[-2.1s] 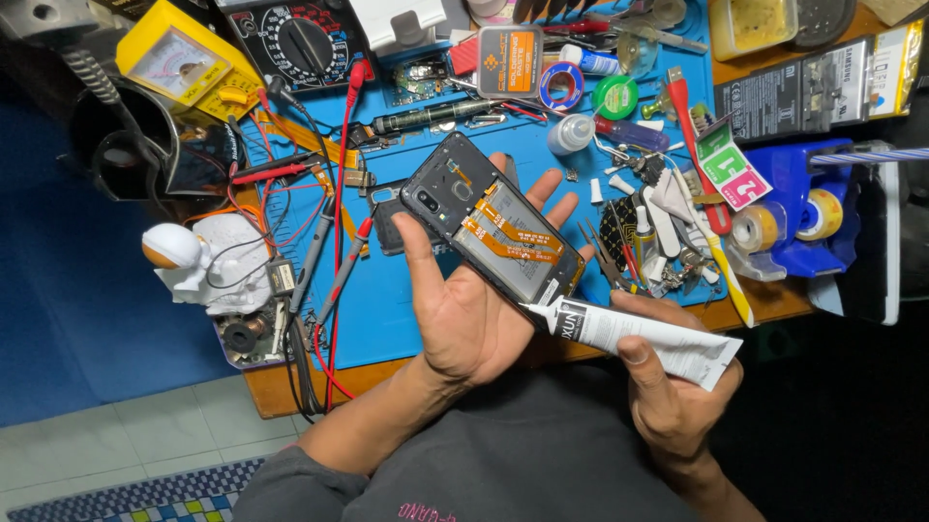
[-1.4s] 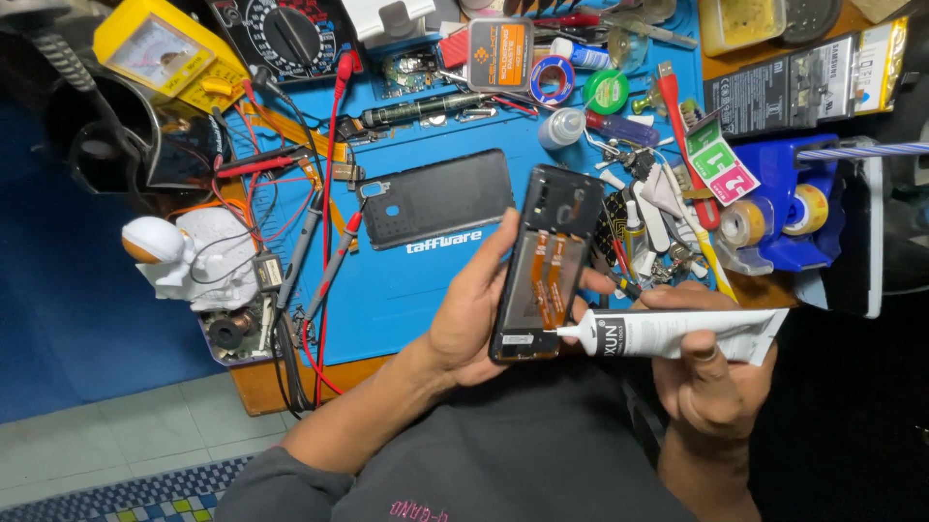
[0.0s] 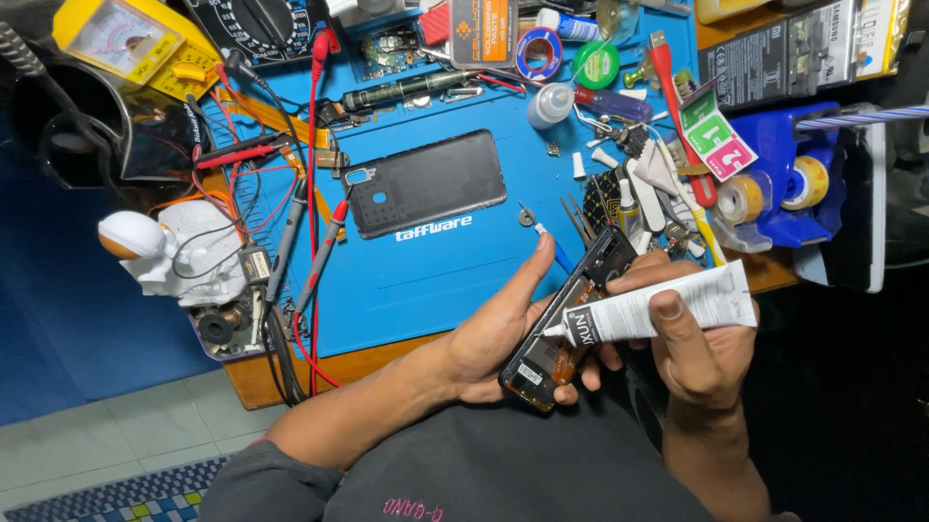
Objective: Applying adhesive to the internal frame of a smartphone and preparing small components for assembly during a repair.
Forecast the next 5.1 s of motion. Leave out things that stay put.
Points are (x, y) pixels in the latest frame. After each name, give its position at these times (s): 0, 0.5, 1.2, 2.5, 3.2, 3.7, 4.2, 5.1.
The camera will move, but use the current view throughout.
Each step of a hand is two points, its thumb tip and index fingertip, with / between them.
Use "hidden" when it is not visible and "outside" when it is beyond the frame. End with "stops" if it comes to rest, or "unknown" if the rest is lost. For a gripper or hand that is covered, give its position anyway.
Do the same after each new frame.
opened black smartphone with orange flex cables: (566, 318) (570, 322) (572, 325) (576, 329) (577, 332) stops
white adhesive tube: (656, 309) (660, 308) (662, 310) (680, 309) (692, 306) (700, 303) (707, 300) (723, 299)
left hand: (549, 239)/(632, 335) (551, 240)/(633, 338) (553, 244)/(636, 341) (559, 248)/(645, 333) (560, 251)/(651, 331) (561, 250)/(640, 359) (561, 250)/(625, 390) (562, 253)/(628, 392)
right hand: (662, 298)/(623, 287) (664, 294)/(627, 288) (662, 297)/(630, 296) (683, 295)/(649, 292) (696, 291)/(662, 290) (703, 287)/(668, 299) (712, 281)/(667, 282) (728, 281)/(682, 277)

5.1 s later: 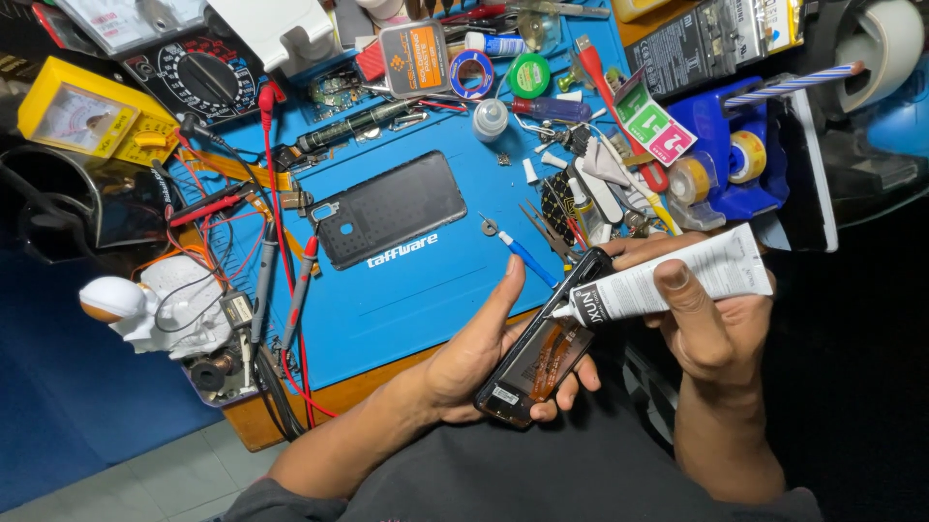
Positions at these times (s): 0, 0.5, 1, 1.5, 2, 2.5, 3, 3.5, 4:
white adhesive tube: (668, 283) (676, 279) (685, 274) (695, 270) (701, 266) (709, 259) (721, 254) (735, 250) (746, 248)
right hand: (666, 265)/(631, 267) (670, 258)/(634, 261) (675, 252)/(638, 257) (684, 248)/(640, 258) (693, 241)/(654, 253) (701, 234)/(666, 246) (713, 227)/(678, 244) (728, 220)/(685, 235) (749, 218)/(705, 234)

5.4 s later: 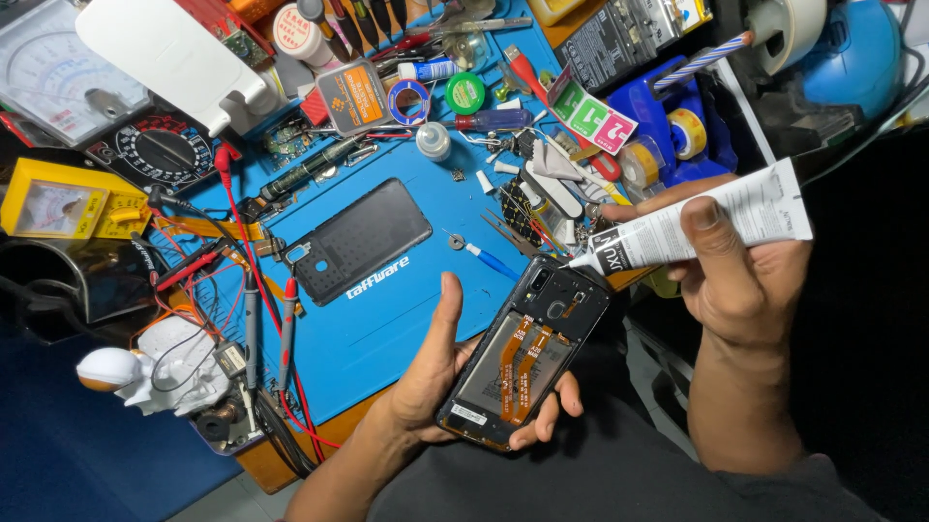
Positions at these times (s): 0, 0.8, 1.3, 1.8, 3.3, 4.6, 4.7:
opened black smartphone with orange flex cables: (523, 352) (515, 348) (514, 348) (510, 349) (499, 344) (480, 287) (475, 276)
white adhesive tube: (698, 226) (703, 228) (708, 231) (713, 234) (720, 244) (663, 300) (640, 322)
left hand: (448, 276)/(577, 410) (431, 272)/(571, 404) (425, 273)/(569, 407) (421, 274)/(567, 406) (401, 271)/(557, 401) (398, 244)/(529, 230) (391, 242)/(516, 215)
right hand: (691, 200)/(661, 219) (697, 201)/(663, 224) (697, 203)/(667, 226) (704, 208)/(669, 224) (714, 216)/(674, 235) (673, 285)/(643, 280) (648, 310)/(618, 297)

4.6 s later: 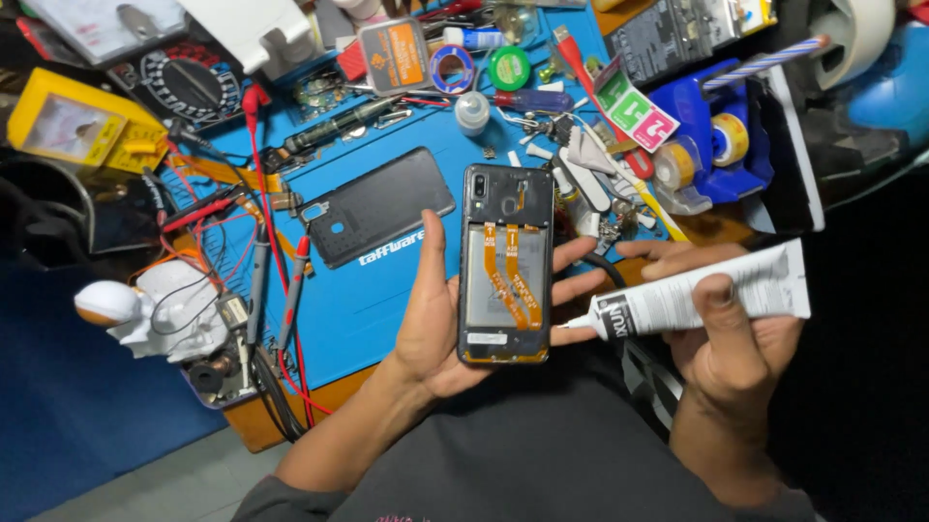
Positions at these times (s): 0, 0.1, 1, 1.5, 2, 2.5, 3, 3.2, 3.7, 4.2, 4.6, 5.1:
white adhesive tube: (697, 297) (671, 317) (613, 298) (613, 291) (612, 294) (613, 294) (611, 300) (611, 302) (609, 308) (611, 313) (611, 317) (613, 325)
left hand: (427, 211)/(563, 213) (422, 207)/(551, 196) (425, 207)/(576, 212) stops
right hand: (712, 283)/(676, 276) (684, 305)/(648, 291) (617, 281)/(590, 269) (613, 276)/(583, 262) (613, 276)/(584, 265) (613, 277)/(589, 267) (611, 280)/(582, 277) (611, 282)/(581, 277) (610, 289)/(581, 287) (613, 294)/(583, 291) (611, 299)/(582, 294) (609, 306)/(579, 304)

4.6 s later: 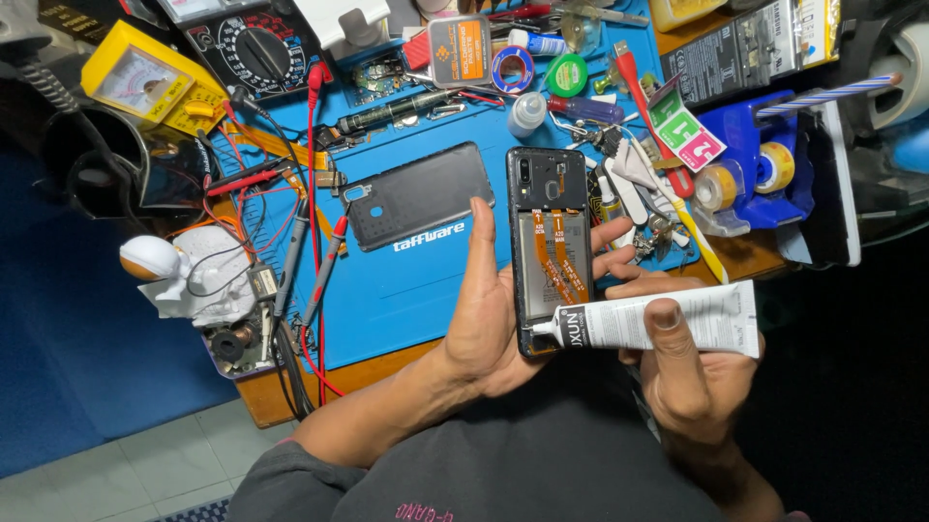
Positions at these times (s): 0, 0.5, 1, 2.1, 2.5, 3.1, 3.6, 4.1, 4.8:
white adhesive tube: (655, 322) (656, 329) (654, 333) (658, 339) (664, 341) (676, 342) (691, 343) (709, 343) (730, 346)
left hand: (474, 199)/(627, 226) (473, 199)/(627, 225) (473, 198)/(625, 225) (466, 197)/(631, 224) (467, 196)/(613, 204) (467, 195)/(617, 204) (467, 196)/(617, 214) (470, 197)/(616, 199) (458, 199)/(613, 198)
right hand: (659, 303)/(623, 298) (657, 310)/(619, 308) (653, 316)/(619, 312) (658, 321)/(617, 323) (660, 321)/(617, 324) (672, 324)/(630, 324) (683, 322)/(642, 332) (701, 324)/(660, 331) (721, 321)/(682, 321)

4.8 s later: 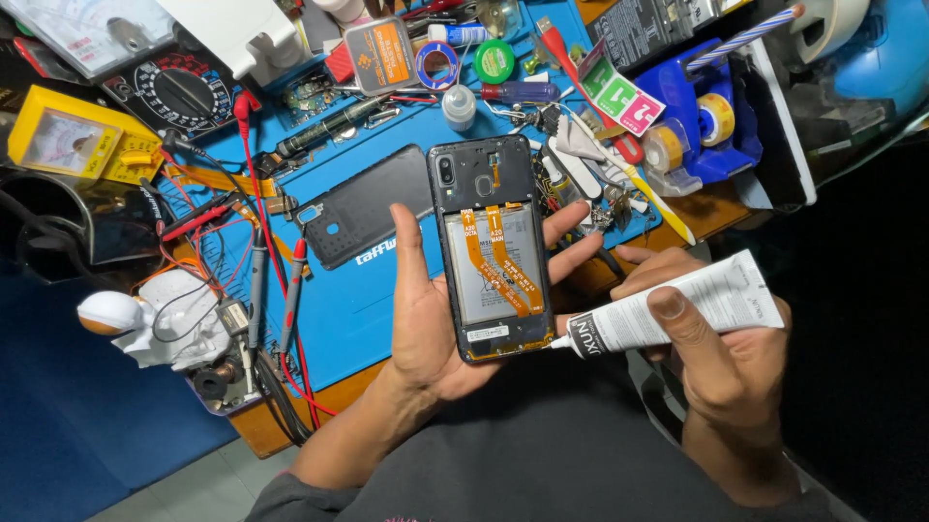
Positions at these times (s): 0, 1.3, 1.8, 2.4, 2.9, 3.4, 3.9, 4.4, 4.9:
opened black smartphone with orange flex cables: (492, 248) (503, 260) (517, 274) (522, 282) (521, 285) (522, 286) (525, 288) stops
white adhesive tube: (672, 312) (686, 296) (683, 295) (680, 288) (683, 281) (687, 274) (690, 266) (697, 260) (707, 252)
left hand: (391, 208)/(543, 181) (405, 202)/(569, 204) (432, 202)/(585, 214) (445, 201)/(591, 217) (442, 204)/(588, 223) (443, 209)/(591, 236) (448, 206)/(596, 237) (444, 212)/(591, 245) (447, 210)/(595, 246)
right hand: (657, 289)/(627, 293) (670, 272)/(635, 291) (667, 272)/(633, 284) (659, 260)/(614, 288) (664, 250)/(622, 280) (673, 244)/(637, 264) (677, 238)/(645, 256) (684, 230)/(652, 244) (696, 220)/(660, 225)

